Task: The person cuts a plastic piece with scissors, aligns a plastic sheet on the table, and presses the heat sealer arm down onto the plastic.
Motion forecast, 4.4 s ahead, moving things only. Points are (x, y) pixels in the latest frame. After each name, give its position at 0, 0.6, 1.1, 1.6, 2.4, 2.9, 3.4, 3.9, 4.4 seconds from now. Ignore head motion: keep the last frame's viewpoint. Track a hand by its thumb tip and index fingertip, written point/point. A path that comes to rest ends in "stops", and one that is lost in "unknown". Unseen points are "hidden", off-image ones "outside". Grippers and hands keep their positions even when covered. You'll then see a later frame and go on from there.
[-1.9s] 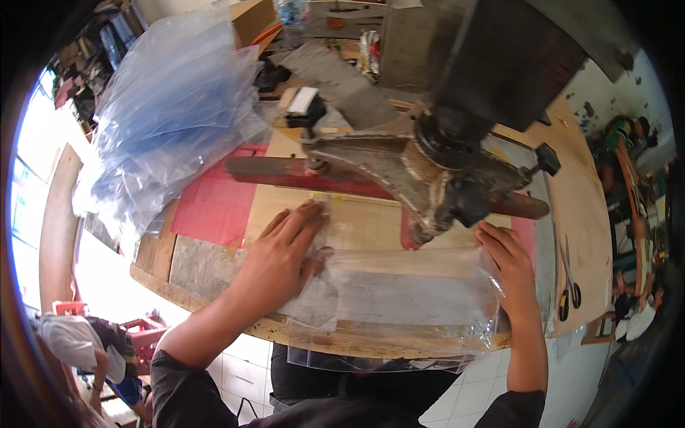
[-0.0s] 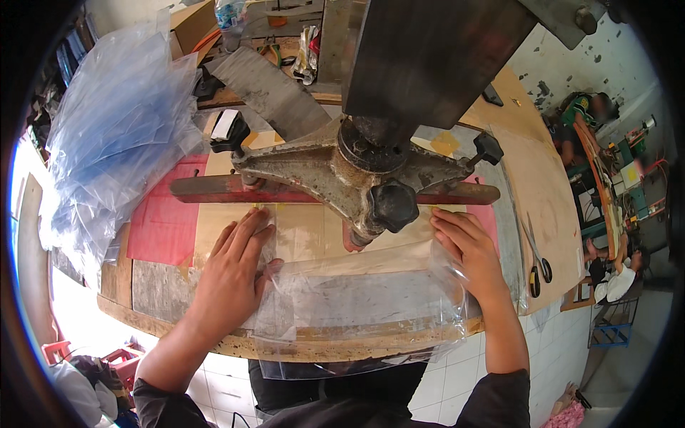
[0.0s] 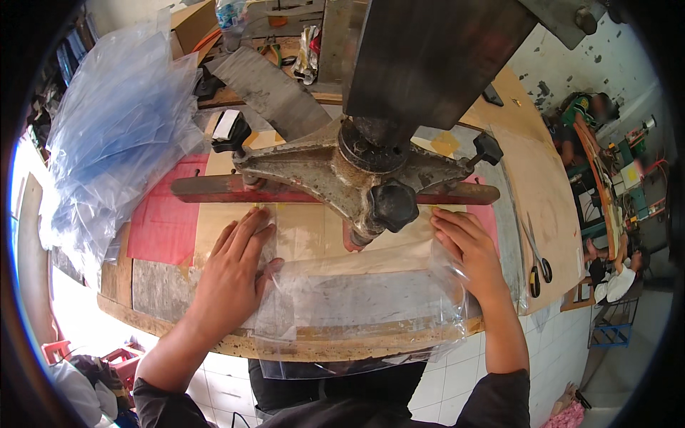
left hand: (274, 266)/(270, 228) (279, 262)/(271, 229) (281, 261)/(274, 226) (272, 264)/(271, 241) (252, 296)/(263, 272) (249, 302)/(260, 280) (249, 303)/(256, 286) (246, 303)/(255, 289) (242, 307)/(254, 289)
right hand: (438, 236)/(437, 221) (442, 236)/(440, 220) (444, 233)/(440, 217) (457, 238)/(445, 216) (478, 279)/(470, 266) (478, 280)/(472, 273) stops

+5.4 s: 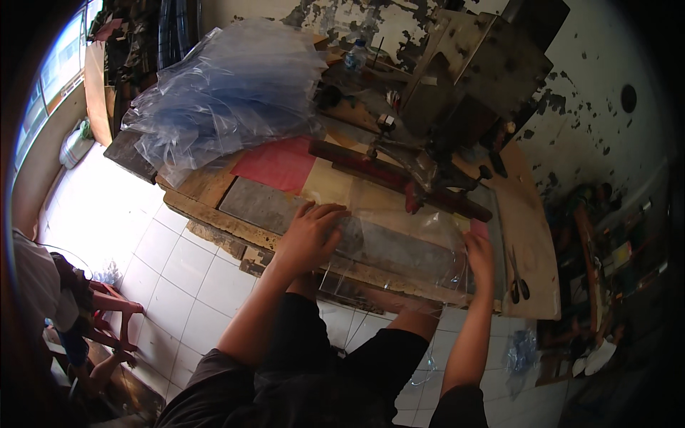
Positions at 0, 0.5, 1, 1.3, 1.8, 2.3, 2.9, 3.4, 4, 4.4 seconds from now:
clear plastic sheet: (398, 255) (405, 269) (414, 295) (411, 298) (410, 300) (415, 301) (405, 306) (404, 310) (399, 320) (392, 318)
left hand: (337, 230)/(346, 214) (342, 239)/(349, 219) (357, 263)/(353, 239) (340, 252)/(342, 240) (321, 247)/(330, 239) (318, 243)/(330, 237) (416, 361)/(416, 327) (433, 343)/(437, 328) (425, 328)/(431, 319) (425, 322)/(430, 311)
right hand: (465, 233)/(462, 237) (485, 268)/(480, 267) (498, 292)/(491, 289) (508, 295)/(498, 295) (515, 297)/(508, 295) (515, 303)/(508, 299) (479, 308)/(487, 306) (462, 314)/(473, 308) (435, 330)/(459, 297) (421, 326)/(437, 305)

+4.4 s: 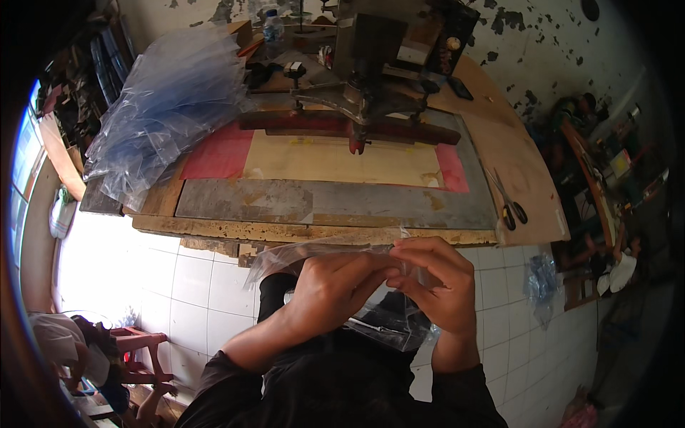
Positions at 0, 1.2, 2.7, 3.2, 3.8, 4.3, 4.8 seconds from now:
clear plastic sheet: (348, 278) (374, 259) (364, 227) stops
left hand: (390, 276)/(391, 262) (288, 221)/(278, 214) (288, 193)/(293, 180) (300, 214)/(295, 170) (300, 215)/(286, 159) (302, 217)/(289, 162) (303, 217)/(291, 162)
right hand: (386, 281)/(397, 254) (473, 215)/(469, 209) (449, 195)/(444, 200) (460, 205)/(454, 203) stops

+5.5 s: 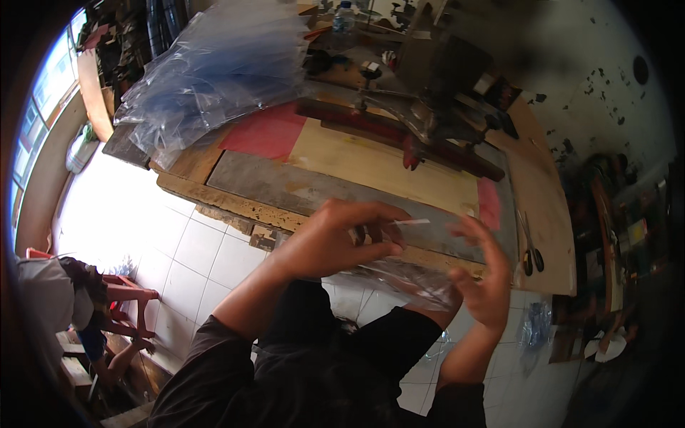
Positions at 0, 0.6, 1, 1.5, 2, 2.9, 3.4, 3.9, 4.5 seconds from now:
clear plastic sheet: (391, 273) (376, 278) (374, 276) (378, 274) (385, 283) (389, 296) (385, 297) (387, 294) (384, 264)
left hand: (394, 249)/(405, 212) (369, 244)/(370, 226) (365, 240)/(369, 226) (385, 253)/(383, 237) (385, 272)/(390, 247) (408, 256)/(401, 259) (414, 264)/(409, 263) (420, 262)/(411, 264) (363, 241)/(354, 226)
right hand: (461, 257)/(476, 215) (456, 224)/(456, 224) (445, 216)/(446, 215) (440, 248)/(455, 210) (457, 260)/(481, 224) (453, 267)/(475, 236) (452, 256)/(460, 229) (450, 252)/(452, 240) (468, 205)/(464, 205)

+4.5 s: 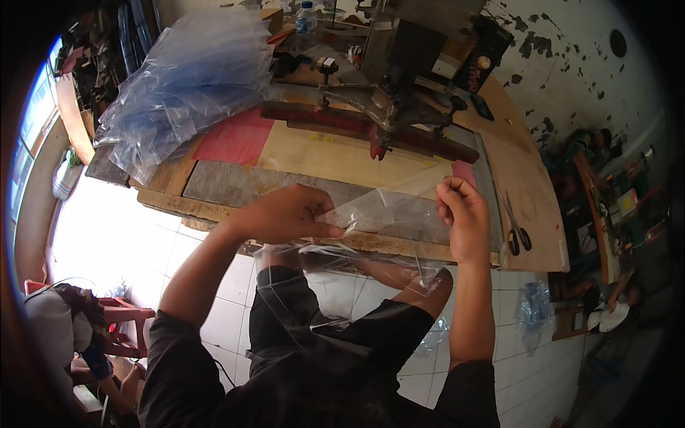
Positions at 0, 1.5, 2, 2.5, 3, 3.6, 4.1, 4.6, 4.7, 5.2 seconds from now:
clear plastic sheet: (359, 257) (299, 216) (301, 216) (306, 227) (307, 230) (308, 229) (311, 229) (312, 234) (313, 236) (315, 239)
left hand: (335, 235)/(326, 222) (216, 145)/(221, 138) (246, 63)/(246, 58) (352, 207)/(363, 165) (353, 220)/(365, 182) (352, 218)/(363, 182) (350, 220)/(363, 182) (354, 225)/(360, 185) (353, 229)/(357, 190) (356, 241)/(354, 200)
right hand: (440, 188)/(436, 189) (402, 174)/(406, 176) (404, 173)/(405, 175) (399, 172)/(403, 174) (403, 172)/(406, 174) (401, 173)/(406, 174) (399, 174)/(403, 176) stops

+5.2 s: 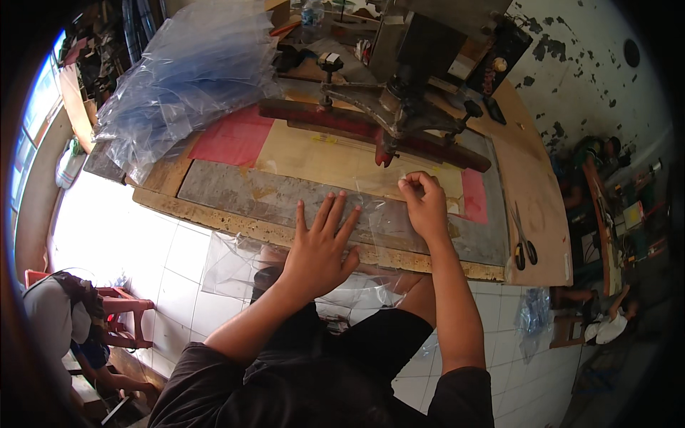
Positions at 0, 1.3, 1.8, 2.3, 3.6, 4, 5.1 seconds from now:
clear plastic sheet: (312, 246) (310, 251) (307, 222) (306, 207) (259, 195) (255, 176) (265, 177)
left hand: (355, 250)/(355, 207) (348, 240)/(352, 202) (337, 204)/(357, 174) (334, 196)/(360, 169) (296, 191)/(307, 156) (265, 175)/(283, 147) (310, 199)/(326, 162)
right hand: (401, 182)/(406, 181) (402, 181)/(406, 182) (408, 172)/(410, 173) (410, 174)/(417, 172) (359, 195)/(362, 170) (334, 195)/(336, 166) (346, 188)/(350, 148)

